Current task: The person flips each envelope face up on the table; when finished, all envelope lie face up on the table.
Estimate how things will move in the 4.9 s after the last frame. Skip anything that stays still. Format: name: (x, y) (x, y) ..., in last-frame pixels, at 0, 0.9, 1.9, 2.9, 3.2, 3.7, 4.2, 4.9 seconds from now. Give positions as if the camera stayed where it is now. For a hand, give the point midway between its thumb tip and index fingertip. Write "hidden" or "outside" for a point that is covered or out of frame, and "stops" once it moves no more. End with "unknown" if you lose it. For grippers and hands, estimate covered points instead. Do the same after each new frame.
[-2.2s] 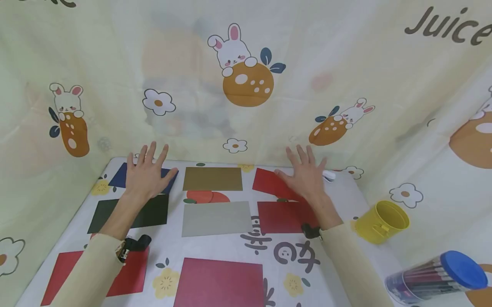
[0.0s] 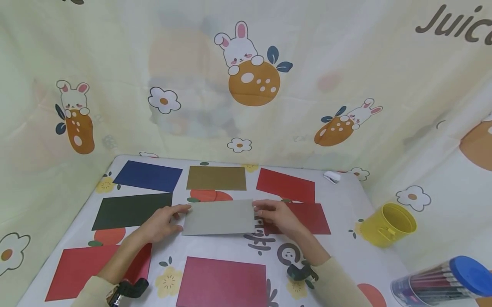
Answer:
silver-grey envelope: (219, 217) (218, 218) (222, 216) (223, 205) (222, 209) (219, 217) stops
left hand: (197, 215) (197, 217) (196, 215) (198, 203) (199, 204) (198, 212) (198, 213) (195, 184)
right hand: (262, 206) (259, 208) (266, 212) (264, 210) (262, 212) (258, 216) (258, 218) (257, 187)

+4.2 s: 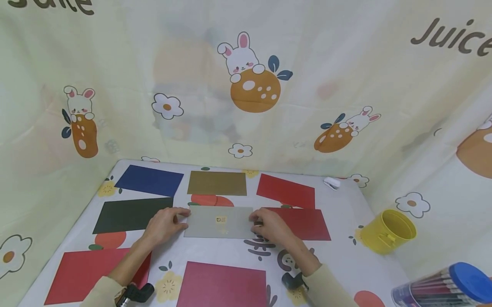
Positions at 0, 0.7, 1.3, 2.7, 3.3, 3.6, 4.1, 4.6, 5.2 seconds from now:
gold envelope: (217, 183) (217, 183) (217, 183) (216, 183) (217, 181) (218, 179) (219, 178) (219, 175) (220, 172)
left hand: (199, 217) (196, 188) (199, 183) (196, 179) (195, 173) (196, 171) (195, 168) (194, 169) (198, 176)
right hand: (258, 223) (257, 192) (254, 185) (253, 180) (255, 177) (256, 175) (258, 173) stops

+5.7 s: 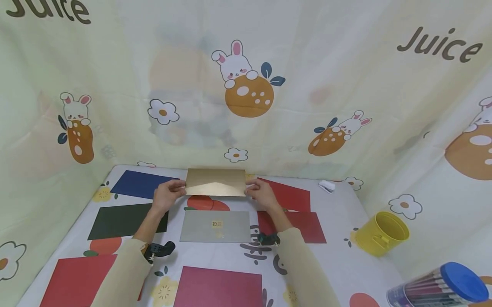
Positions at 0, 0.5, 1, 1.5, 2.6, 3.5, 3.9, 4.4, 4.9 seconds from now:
left hand: (196, 186) (197, 190) (198, 190) (198, 190) (209, 191) (224, 197) (237, 195) (254, 189) (262, 189)
right hand: (253, 186) (254, 191) (253, 192) (253, 192) (267, 191) (280, 199) (287, 199) (303, 194) (313, 195)

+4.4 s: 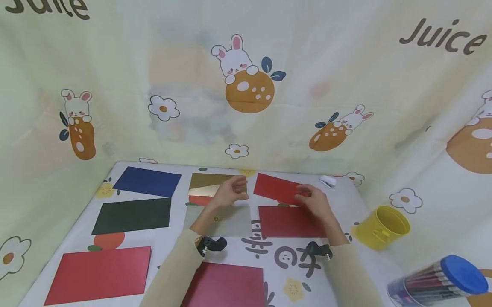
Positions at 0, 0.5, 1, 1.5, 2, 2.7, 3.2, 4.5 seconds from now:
left hand: (255, 185) (263, 185) (267, 185) (268, 186) (266, 181) (260, 181) stops
right hand: (304, 190) (314, 190) (316, 191) (317, 191) (317, 190) (316, 183) (319, 179) (320, 183)

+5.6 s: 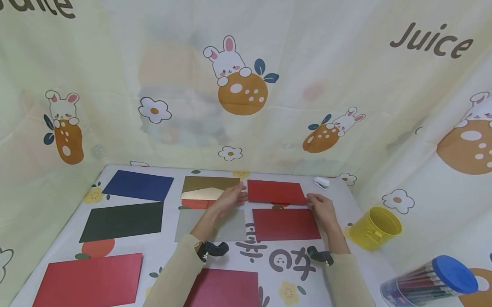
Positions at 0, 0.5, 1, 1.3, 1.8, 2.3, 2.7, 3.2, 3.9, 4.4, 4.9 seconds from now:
dark red envelope: (285, 224) (285, 224) (285, 224) (285, 224) (285, 224) (286, 224) (286, 222) (282, 217) (280, 211) stops
right hand: (315, 193) (314, 194) (316, 195) (319, 203) (320, 205) (319, 205) (319, 205) (317, 204) (316, 202) (314, 206) (315, 211)

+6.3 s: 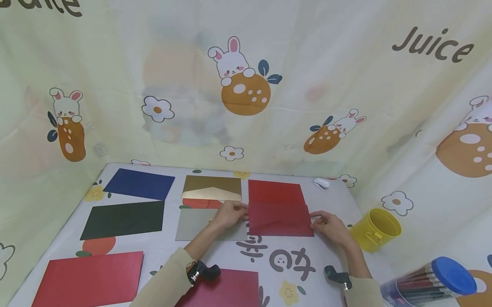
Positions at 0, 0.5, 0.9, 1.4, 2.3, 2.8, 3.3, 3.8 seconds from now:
left hand: (256, 208) (256, 209) (256, 208) (241, 208) (178, 240) (182, 250) (182, 252) (185, 248)
right hand: (316, 219) (316, 220) (316, 221) (310, 210) (270, 254) stops

